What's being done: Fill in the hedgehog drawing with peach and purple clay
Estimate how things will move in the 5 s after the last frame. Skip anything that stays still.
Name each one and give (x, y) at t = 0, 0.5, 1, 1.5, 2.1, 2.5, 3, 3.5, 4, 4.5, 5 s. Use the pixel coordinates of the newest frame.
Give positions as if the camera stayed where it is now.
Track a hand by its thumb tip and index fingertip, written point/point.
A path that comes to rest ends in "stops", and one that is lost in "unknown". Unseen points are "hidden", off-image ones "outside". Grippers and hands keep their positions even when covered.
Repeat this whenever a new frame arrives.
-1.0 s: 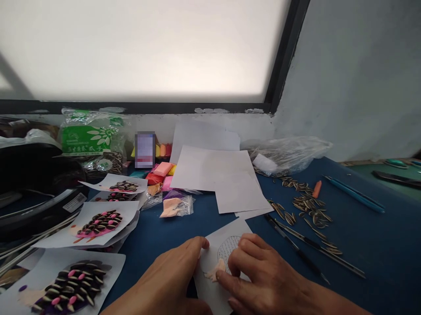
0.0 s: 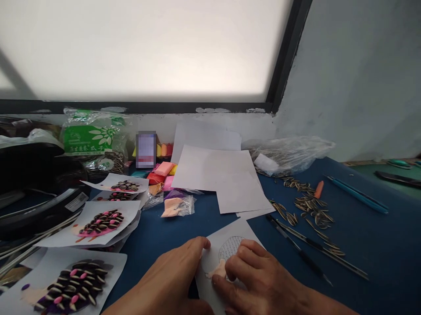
left hand: (196, 314)/(209, 255) (200, 312)/(211, 256) (196, 314)/(209, 255) (205, 312)/(211, 253) (201, 314)/(211, 258) (208, 312)/(212, 255) (205, 312)/(211, 260) (199, 310)/(211, 258) outside/(211, 259) (206, 311)/(212, 261) (205, 309)/(212, 261)
right hand: (220, 302)/(216, 281) (208, 314)/(214, 284) (220, 286)/(217, 278) (205, 299)/(212, 280) (215, 293)/(215, 280) (203, 307)/(214, 281) (207, 305)/(208, 269) (209, 303)/(212, 275) (207, 299)/(214, 281) (209, 297)/(209, 273) (212, 292)/(211, 272)

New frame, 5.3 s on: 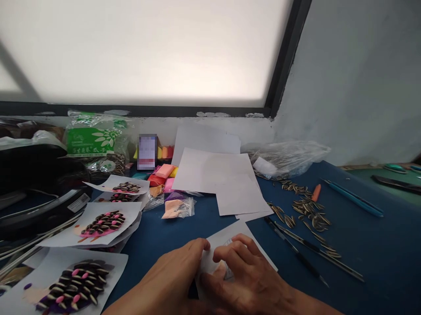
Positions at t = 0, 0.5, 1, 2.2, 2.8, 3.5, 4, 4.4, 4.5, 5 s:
left hand: (209, 310)/(212, 264) (210, 311)/(212, 264) (195, 309)/(210, 256) (196, 310)/(211, 257) (195, 307)/(209, 258) (201, 304)/(208, 258) (197, 303)/(211, 255) (208, 302)/(210, 255) (208, 299)/(211, 253) (201, 302)/(211, 254)
right hand: (210, 294)/(208, 274) (209, 298)/(210, 276) (221, 292)/(217, 281) (222, 301)/(218, 283) (225, 290)/(220, 278) (226, 294)/(217, 277) (226, 292)/(223, 279) (231, 274)/(223, 277) (229, 277)/(222, 277) (238, 269)/(241, 288)

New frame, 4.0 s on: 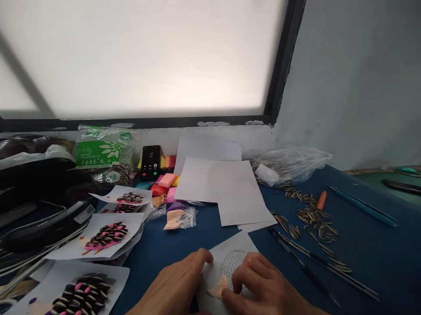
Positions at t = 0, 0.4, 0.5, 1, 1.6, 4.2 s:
left hand: outside/(213, 268) outside/(212, 269) outside/(213, 267) outside/(213, 267) outside/(213, 269) (233, 233)/(230, 232)
right hand: (227, 311)/(225, 295) (233, 290)/(226, 293) (231, 294)/(224, 293) (240, 284)/(245, 306) (236, 295)/(228, 287) (249, 244)/(245, 240)

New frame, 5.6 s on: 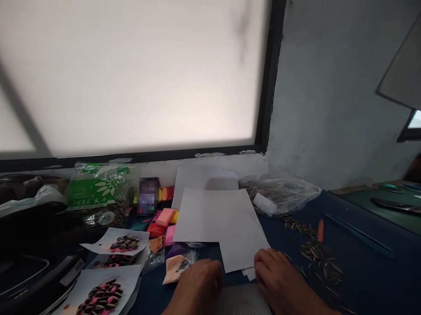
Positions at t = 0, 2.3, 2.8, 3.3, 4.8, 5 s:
right hand: (264, 276)/(255, 280) (141, 222)/(138, 215) unknown

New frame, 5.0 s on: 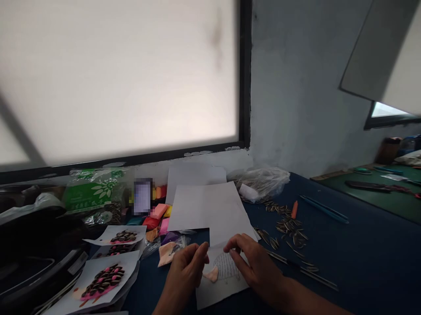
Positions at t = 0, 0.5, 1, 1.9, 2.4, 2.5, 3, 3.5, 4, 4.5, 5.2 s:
white paper with hedgehog drawing: (224, 270) (222, 270) (223, 271) (224, 273) (229, 283) stops
left hand: (208, 240)/(205, 262) (205, 250)/(205, 249) (197, 248)/(198, 246) (194, 252)/(204, 249) (203, 256)/(205, 270) (203, 258)/(206, 271) outside/(215, 255) outside/(219, 258) outside/(220, 258) stops
right hand: (233, 249)/(226, 254) (236, 258)/(229, 263) (237, 257)/(229, 259) (243, 252)/(227, 240) (246, 250)/(230, 247) (246, 249)/(228, 241) (238, 274)/(225, 274) (244, 290)/(236, 299) (237, 289)/(233, 304) (241, 293)/(231, 302) (244, 300)/(226, 298)

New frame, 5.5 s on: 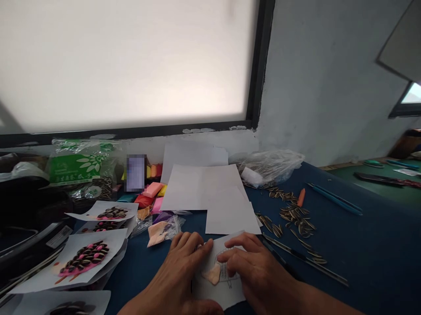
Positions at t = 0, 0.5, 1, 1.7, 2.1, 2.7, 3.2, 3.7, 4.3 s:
right hand: (244, 281)/(228, 285) (241, 286)/(221, 285) (238, 289)/(218, 286) (241, 286)/(221, 289) (241, 282)/(224, 289) (230, 287)/(216, 291) (223, 289)/(214, 294) (222, 292)/(216, 294) (226, 287)/(219, 289)

